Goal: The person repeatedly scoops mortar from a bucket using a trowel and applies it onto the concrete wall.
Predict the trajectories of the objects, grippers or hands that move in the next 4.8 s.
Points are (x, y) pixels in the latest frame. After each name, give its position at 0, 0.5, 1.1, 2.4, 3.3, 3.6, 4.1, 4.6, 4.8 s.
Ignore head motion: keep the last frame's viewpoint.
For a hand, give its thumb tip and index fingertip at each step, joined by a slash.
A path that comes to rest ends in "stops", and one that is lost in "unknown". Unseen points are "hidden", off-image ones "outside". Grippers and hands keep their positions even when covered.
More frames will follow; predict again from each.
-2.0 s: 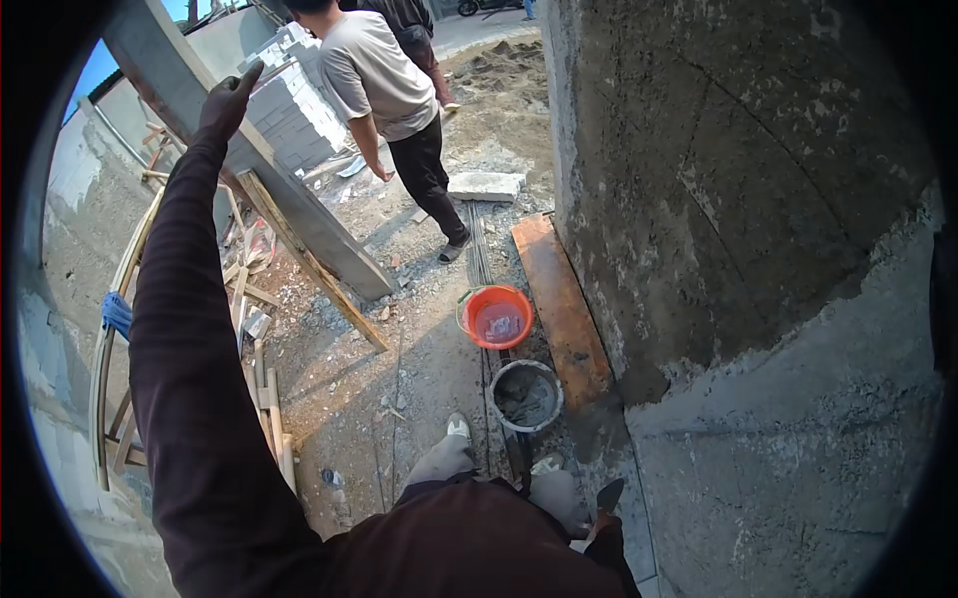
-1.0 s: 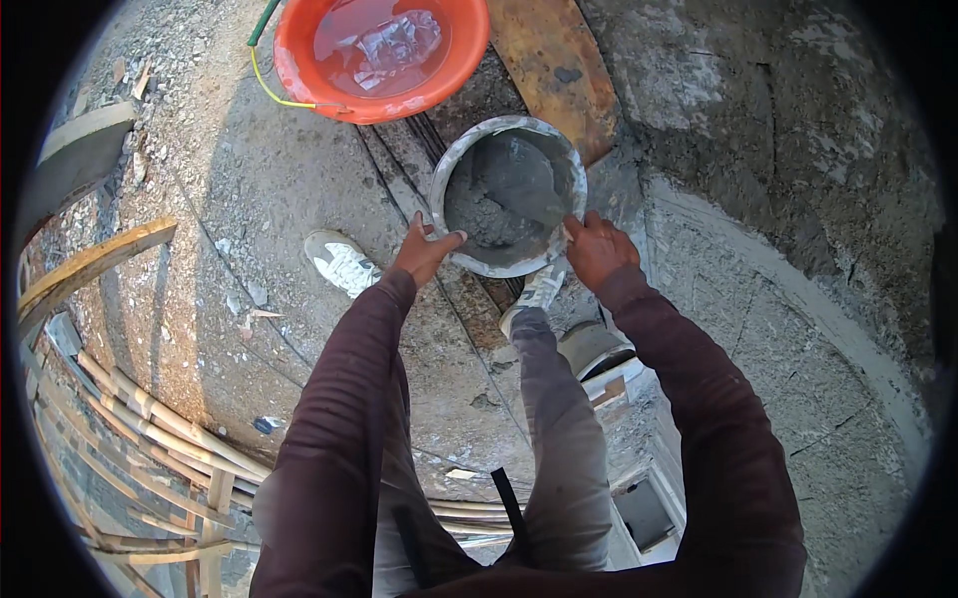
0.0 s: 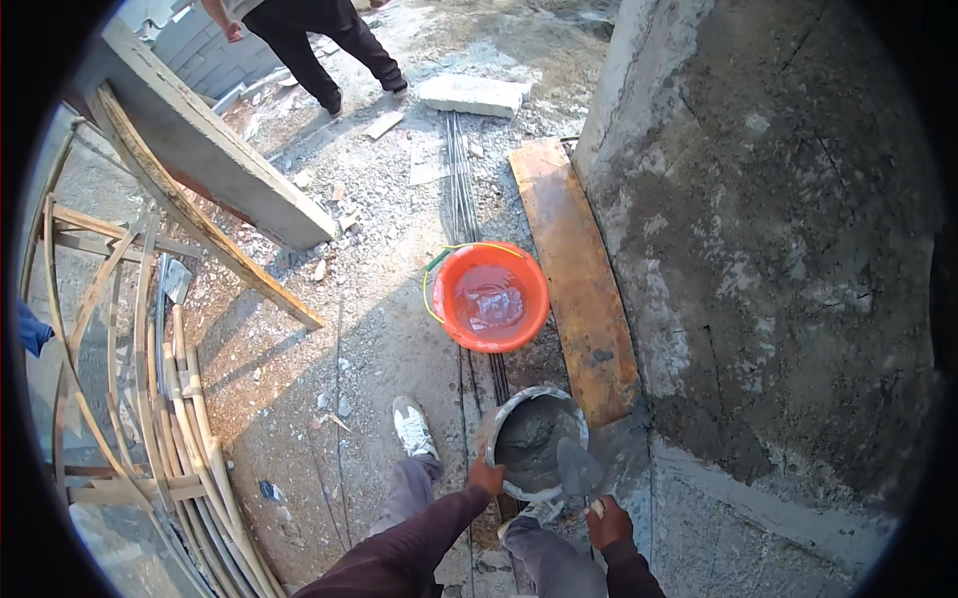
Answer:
gray mortar bucket: (537, 444) (524, 567) (409, 588) outside outside outside outside outside outside
wooden-handled trowel: (584, 483) (529, 566) outside outside hidden hidden outside outside outside
left hand: (502, 467)/(494, 459) (458, 596)/(452, 586) outside/(361, 589) outside outside/(356, 590) outside outside outside outside
right hand: (587, 511)/(599, 501) (532, 587)/(544, 569) outside outside unknown

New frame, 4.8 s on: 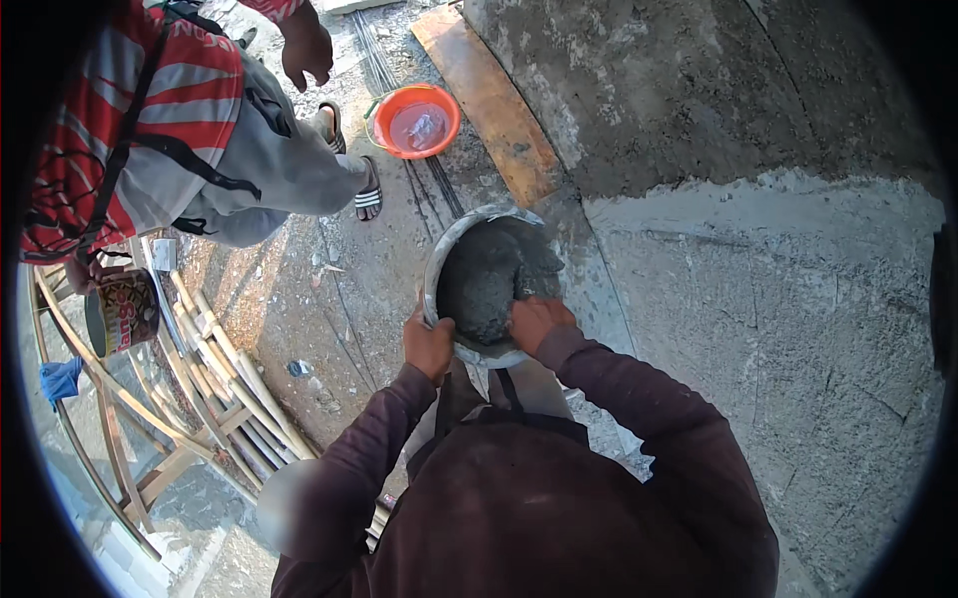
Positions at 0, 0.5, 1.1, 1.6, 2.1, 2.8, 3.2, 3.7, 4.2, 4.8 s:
gray mortar bucket: (493, 286) (483, 264) (494, 267) (451, 263) (390, 276) (464, 273) (468, 243) (465, 211) (463, 214) (468, 205)
wooden-handled trowel: (501, 311) (492, 269) (502, 312) (477, 279) (828, 192) (547, 257) (464, 255) (490, 204) (451, 223) (469, 212)
left hand: (448, 324)/(448, 306) (444, 306)/(441, 300) (449, 305)/(433, 286) (401, 310)/(401, 300) (350, 323)/(352, 323) (420, 310)/(421, 303) (427, 268)/(430, 258) (441, 226)/(440, 215) (427, 229)/(428, 227) (437, 213)/(440, 199)
right hand: (519, 321)/(522, 319) (509, 275)/(511, 271) (502, 323)/(513, 308) (518, 324)/(536, 304) (826, 217)/(806, 236) (574, 282)/(588, 275) (493, 280)/(493, 272) (497, 219)/(502, 216) (449, 225)/(444, 233) (474, 218)/(480, 213)

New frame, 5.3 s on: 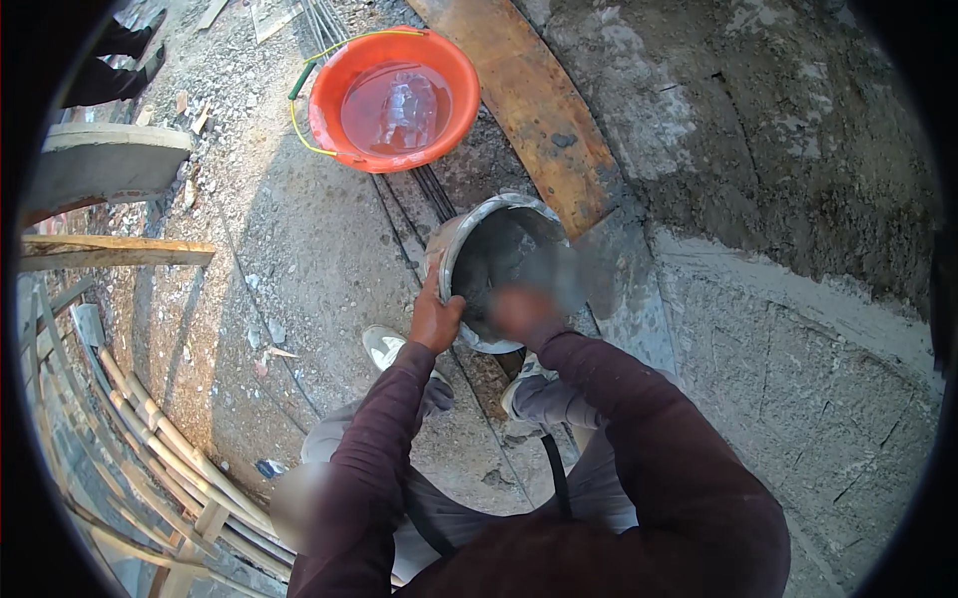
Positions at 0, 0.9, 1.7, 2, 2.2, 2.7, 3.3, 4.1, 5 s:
gray mortar bucket: (500, 271) (433, 297) (537, 492) (677, 557) outside (344, 586) (423, 578) outside (380, 573)
wooden-handled trowel: (497, 293) (545, 432) (840, 493) (663, 559) outside hidden hidden outside hidden
left hand: (454, 301)/(442, 263) (412, 346)/(409, 336) (457, 576)/(452, 558) outside outside outside outside outside outside
right hand: (505, 309)/(511, 295) (631, 458)/(637, 423) (840, 518)/(847, 498) (683, 572)/(687, 555) outside unknown

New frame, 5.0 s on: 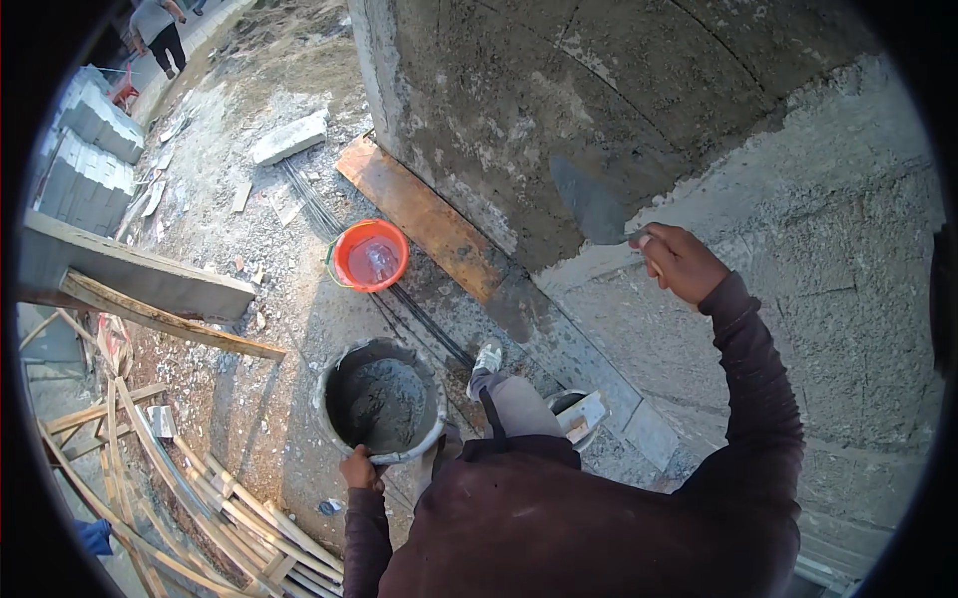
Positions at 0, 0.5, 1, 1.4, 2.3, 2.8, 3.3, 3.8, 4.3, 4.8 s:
gray mortar bucket: (382, 401) (448, 370) (398, 399) (336, 435) (422, 391) (429, 387) (389, 397) (385, 409) (431, 394) (399, 394)
wooden-handled trowel: (603, 217) (489, 351) (399, 421) (369, 429) (461, 359) (439, 409) (404, 427) (755, 188) (484, 363) (420, 401)
left hand: (362, 445)/(369, 447) (408, 415)/(409, 406) (370, 441)/(362, 420) (333, 479)/(339, 476) (382, 436)/(379, 433) (386, 430)/(385, 409) (361, 451)/(357, 443) (368, 458)/(370, 457) (393, 437)/(391, 430) (360, 433)/(362, 416)
right hand: (636, 250)/(637, 253) (523, 375)/(525, 367) (422, 436)/(428, 421) (446, 437)/(441, 408) (487, 389)/(489, 378) (462, 422)/(469, 410) (454, 448)/(463, 427) (774, 203)/(760, 222) (521, 389)/(526, 376) (445, 412)/(454, 400)

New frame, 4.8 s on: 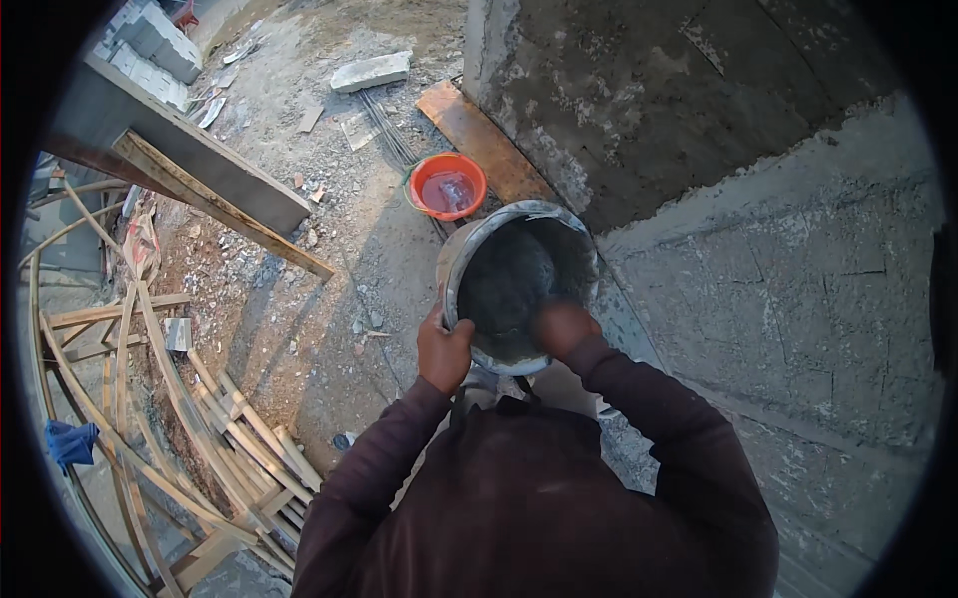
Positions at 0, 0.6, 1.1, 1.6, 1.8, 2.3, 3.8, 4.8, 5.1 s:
gray mortar bucket: (518, 287) (432, 309) (426, 325) (536, 275) (541, 271) (479, 280) (548, 258) (409, 317) (434, 312)
wooden-handled trowel: (519, 309) (471, 293) (733, 105) (583, 247) (554, 264) (475, 314) (549, 266) (484, 240) (648, 147)
left hand: (467, 323)/(469, 308) (406, 365)/(402, 359) (406, 372)/(403, 369) (484, 312)/(484, 306) (490, 306)/(489, 294) (438, 324)/(422, 292) (493, 291)/(491, 286) (393, 370)/(384, 365) (413, 356)/(410, 353)
right hand: (544, 322)/(553, 313) (525, 307)/(532, 289) (744, 118)/(740, 135) (607, 281)/(611, 270) (587, 292)/(591, 281) (498, 331)/(501, 317) (580, 299)/(579, 288) (537, 245)/(531, 233) (658, 150)/(654, 160)

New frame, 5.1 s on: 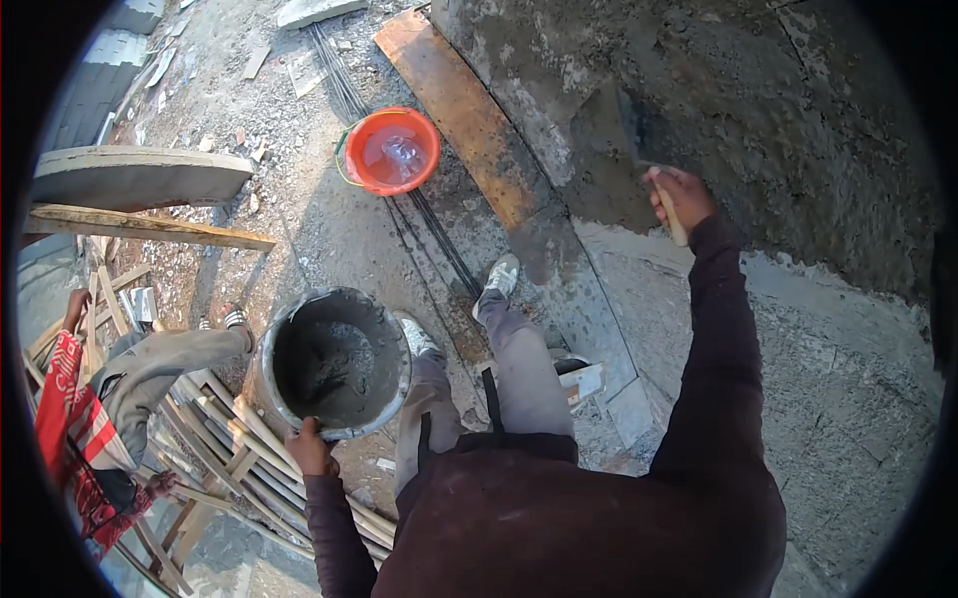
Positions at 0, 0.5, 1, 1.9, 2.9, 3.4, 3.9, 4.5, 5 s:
gray mortar bucket: (335, 363) (437, 343) (378, 381) (317, 330) (438, 347) (391, 379) (314, 358) (270, 172) (209, 152)
wooden-handled trowel: (641, 161) (485, 324) (417, 367) (323, 373) (492, 336) (415, 382) (348, 293) (347, 178) (273, 206)
left hand: (314, 421)/(311, 415) (371, 390)/(372, 374) (330, 420)/(307, 370) (298, 396)/(293, 381) (381, 394)/(381, 375) (327, 421)/(324, 387) (277, 395)/(247, 346) (219, 233)/(200, 180) (179, 196)/(171, 138)
right hand: (656, 171)/(647, 182) (496, 368)/(505, 355) (446, 394)/(448, 375) (366, 401)/(372, 374) (513, 386)/(518, 369) (429, 407)/(438, 394) (364, 330)/(371, 304) (351, 211)/(363, 196) (266, 221)/(285, 204)

